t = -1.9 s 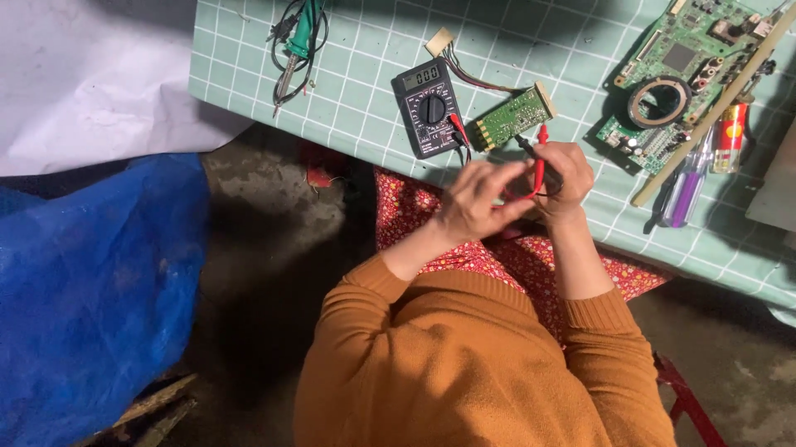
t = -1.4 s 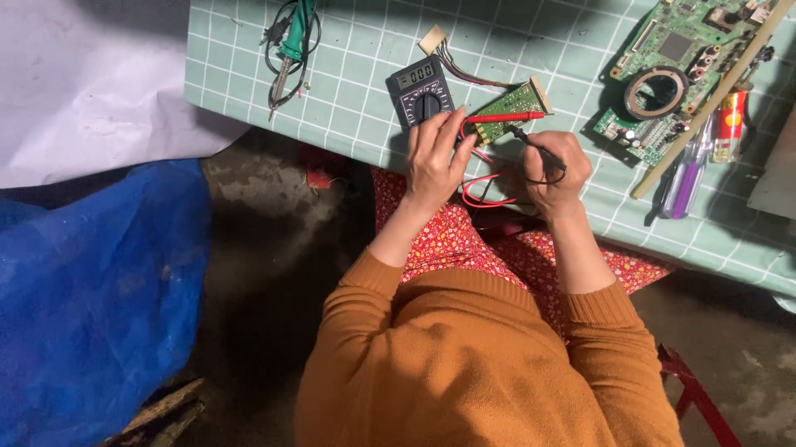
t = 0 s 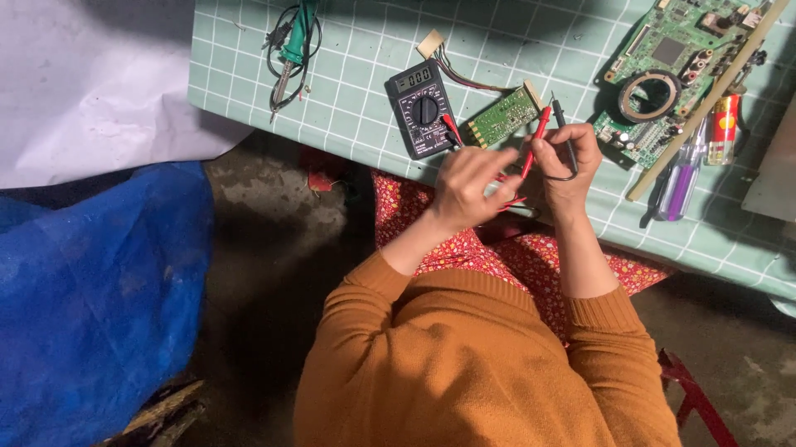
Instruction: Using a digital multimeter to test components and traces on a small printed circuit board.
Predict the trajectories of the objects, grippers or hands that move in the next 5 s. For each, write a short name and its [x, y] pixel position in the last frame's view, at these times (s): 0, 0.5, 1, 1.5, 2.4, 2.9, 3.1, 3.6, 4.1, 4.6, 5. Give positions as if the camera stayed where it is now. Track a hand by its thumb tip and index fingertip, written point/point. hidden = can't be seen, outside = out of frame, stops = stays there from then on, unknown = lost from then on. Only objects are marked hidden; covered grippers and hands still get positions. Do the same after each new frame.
red test probe: [536, 140] [532, 139] [529, 140] [528, 138] [525, 140] [527, 138] [527, 139] [544, 126] [561, 127] [557, 132] [539, 120]
black test probe: [565, 132] [559, 134] [555, 136] [554, 136] [551, 138] [552, 138] [553, 137] [568, 133] [579, 145] [567, 150] [611, 157]
small green circuit board with beige end: [504, 118] [504, 118] [504, 118] [504, 118] [504, 118] [504, 118] [504, 118] [508, 119] [521, 126] [529, 142] [573, 144]
left hand: [520, 178]/[517, 154] [437, 105]/[415, 105] [433, 107]/[418, 106] [426, 104]/[413, 111] [422, 104]/[420, 98] [427, 108]/[411, 111] [436, 125]/[420, 113] [502, 147]/[489, 101] [516, 157]/[495, 115] [528, 185]/[511, 139] [456, 164]/[427, 129]
right hand: [538, 137]/[557, 141] [530, 138]/[550, 143] [523, 141]/[543, 146] [522, 142]/[542, 146] [524, 143]/[540, 150] [519, 140]/[537, 146] [521, 141]/[538, 145] [541, 134]/[561, 134] [556, 136]/[576, 121] [539, 138]/[566, 114] [592, 138]/[609, 110]

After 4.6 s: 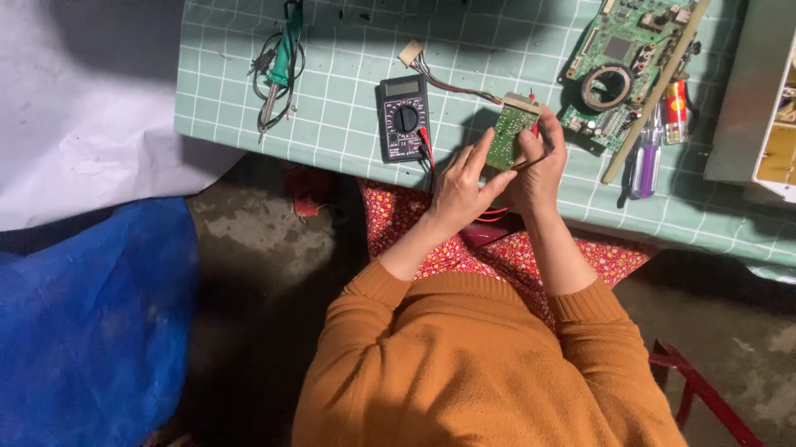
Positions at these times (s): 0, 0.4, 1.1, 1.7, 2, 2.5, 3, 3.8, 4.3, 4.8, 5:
black digital multimeter: [404, 118] [404, 118] [404, 120] [410, 121] [415, 117] [417, 122] [426, 123] [409, 118] stops
red test probe: [534, 124] [516, 115] [487, 99] [468, 101] [468, 102] [477, 115] [495, 121] [583, 67] [553, 70] [552, 80] [553, 89]
black test probe: [545, 139] [584, 141] [520, 129] [466, 119] [467, 123] [472, 120] [487, 124] [545, 102] [509, 109] [544, 117] [553, 123]
small green circuit board with beige end: [510, 134] [549, 133] [465, 121] [448, 118] [447, 119] [453, 125] [466, 125] [544, 95] [520, 95] [529, 97] [528, 103]
left hand: [513, 175]/[493, 133] [444, 165]/[413, 133] [411, 147]/[375, 122] [399, 133]/[376, 113] [406, 135]/[387, 114] [408, 145]/[388, 118] [412, 145]/[396, 119] [401, 139]/[381, 117] [402, 139]/[382, 115] [405, 136]/[383, 109] [409, 138]/[393, 113]
right hand: [518, 130]/[539, 108] [565, 126]/[576, 101] [471, 117]/[488, 87] [448, 107]/[464, 84] [455, 109]/[470, 85] [446, 132]/[478, 88] [462, 136]/[494, 91] [533, 111]/[577, 65] [508, 115]/[543, 67] [546, 106]/[551, 94] [554, 107]/[563, 101]

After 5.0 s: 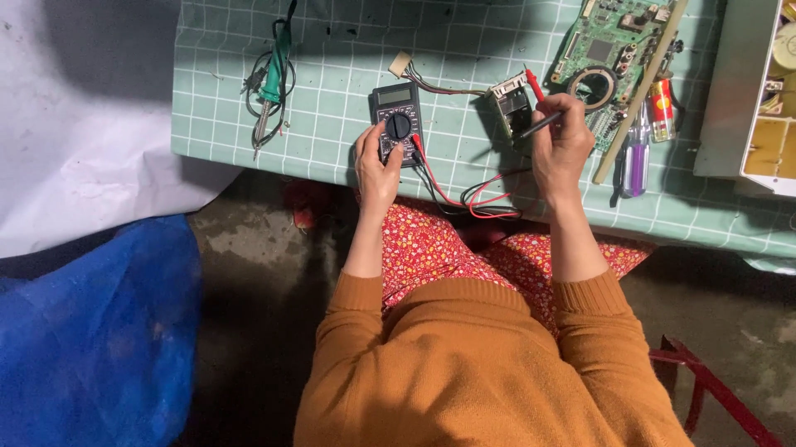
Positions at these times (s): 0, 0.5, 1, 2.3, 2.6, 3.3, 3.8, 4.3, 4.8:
red test probe: [537, 92] [595, 120] [604, 125] [588, 129] [592, 127] [592, 127] [594, 126] [591, 127] [598, 127]
black test probe: [540, 125] [584, 183] [597, 184] [583, 187] [586, 186] [587, 184] [589, 180] [587, 182] [594, 186]
small green circuit board with beige end: [514, 107] [515, 112] [544, 68] outside stops
roll of black tape: [592, 88] [592, 88] [592, 88] [592, 88] [592, 88] [658, 46] [686, 52] stops
large green circuit board marked OK: [607, 47] [607, 47] [607, 47] [607, 47] [607, 47] [607, 47] [607, 47] [602, 44] [566, 42]
left hand: [400, 146]/[383, 123] [516, 158]/[509, 84] [548, 108]/[524, 31] [606, 16]/outside [606, 54]/[585, 29] [650, 35]/[639, 40] [667, 32]/[661, 41] [585, 47]/[567, 6] [555, 38]/[543, 32]
right hand: [539, 110]/[548, 103] [593, 149]/[592, 151] [604, 154]/[600, 150] [589, 155]/[585, 153] [594, 156]/[588, 152] [594, 154]/[587, 152] [596, 151]/[588, 149] [592, 154]/[587, 150] [600, 155]/[596, 151]

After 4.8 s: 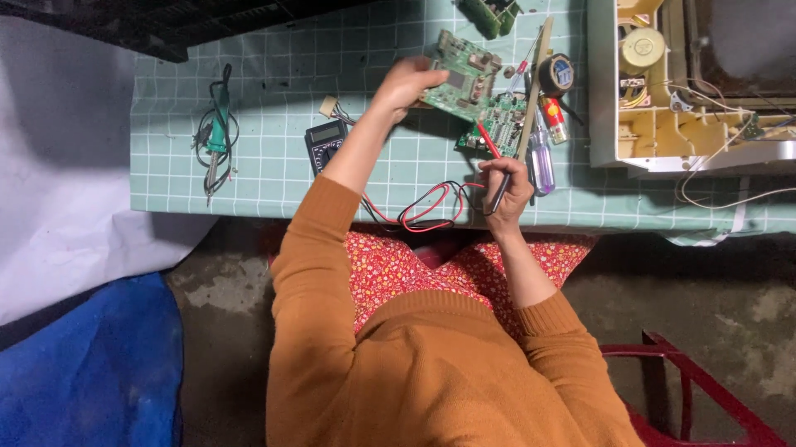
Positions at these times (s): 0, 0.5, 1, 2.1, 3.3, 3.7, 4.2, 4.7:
red test probe: [490, 143] [483, 146] [483, 146] [425, 169] [381, 163] [393, 158] stops
black test probe: [499, 194] [495, 195] [496, 193] [439, 211] [475, 154] [486, 157] [479, 159] [477, 160]
large green circuit board marked OK: [460, 77] [391, 93] [402, 139] [415, 140] stops
left hand: [448, 75]/[442, 71] [369, 112]/[370, 101] [405, 158]/[405, 154] [419, 187]/[428, 170] [387, 163]/[388, 155] [388, 156]/[393, 151] [391, 159]/[395, 155] [393, 160]/[397, 157]
right hand: [497, 167]/[493, 164] [491, 169]/[489, 167] [490, 163]/[485, 165] [429, 190]/[426, 187] [456, 147]/[458, 145] [478, 149]/[471, 146] [468, 152]/[463, 150] [466, 153]/[459, 152]

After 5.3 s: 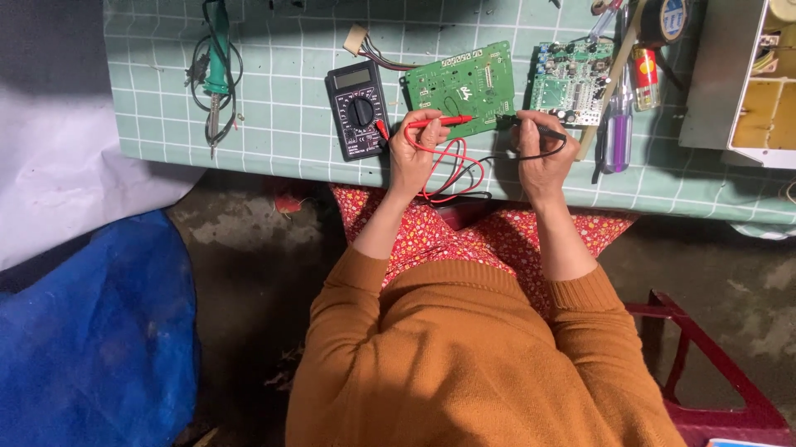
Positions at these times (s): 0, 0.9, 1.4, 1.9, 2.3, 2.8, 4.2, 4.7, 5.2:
red test probe: [440, 122] [428, 113] [424, 99] [422, 99] [423, 99] [424, 100] [468, 151] [480, 135] [481, 134]
black test probe: [539, 128] [513, 105] [504, 108] [503, 106] [502, 106] [503, 106] [482, 123] [486, 114] [482, 113]
left hand: [436, 121]/[438, 115] [425, 115]/[429, 106] [419, 103]/[421, 93] [417, 104]/[419, 95] [417, 104]/[419, 95] [417, 104]/[420, 96] [481, 146]/[481, 134] [368, 109]/[347, 101] [363, 111]/[356, 104]
right hand: [528, 118]/[517, 115] [516, 111]/[514, 93] [502, 113]/[501, 95] [501, 112]/[500, 92] [503, 112]/[500, 94] [502, 112]/[500, 93] [469, 139]/[474, 118] [476, 122]/[482, 115] [474, 123]/[482, 115]

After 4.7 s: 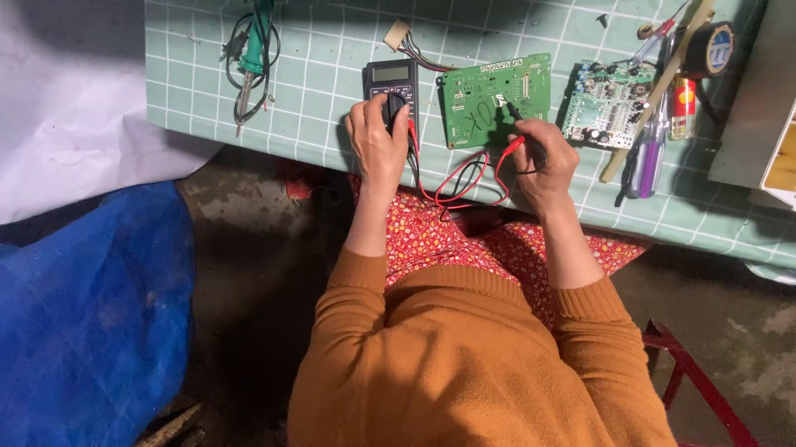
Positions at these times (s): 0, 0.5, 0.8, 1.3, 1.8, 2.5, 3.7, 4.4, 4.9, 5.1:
red test probe: [514, 147] [514, 145] [515, 145] [514, 144] [530, 134] [521, 123] [504, 150] [433, 132] stops
black test probe: [522, 127] [518, 125] [522, 129] [524, 132] [535, 120] [522, 108] [513, 132] [524, 137] [523, 138] [506, 135]
left hand: [403, 107]/[384, 97] [398, 108]/[392, 100] [394, 108]/[395, 102] [440, 135]/[437, 140] [399, 162]/[400, 163] [461, 207]/[476, 204] [505, 162]/[503, 135] [431, 136]/[432, 125] stops
right hand: [511, 133]/[518, 127] [509, 134]/[518, 127] [510, 134]/[519, 126] [512, 134]/[519, 126] [537, 127]/[532, 113] [526, 118]/[521, 104] [500, 141]/[507, 129] [520, 136]/[521, 125] [517, 136]/[520, 130] [508, 146]/[505, 130]

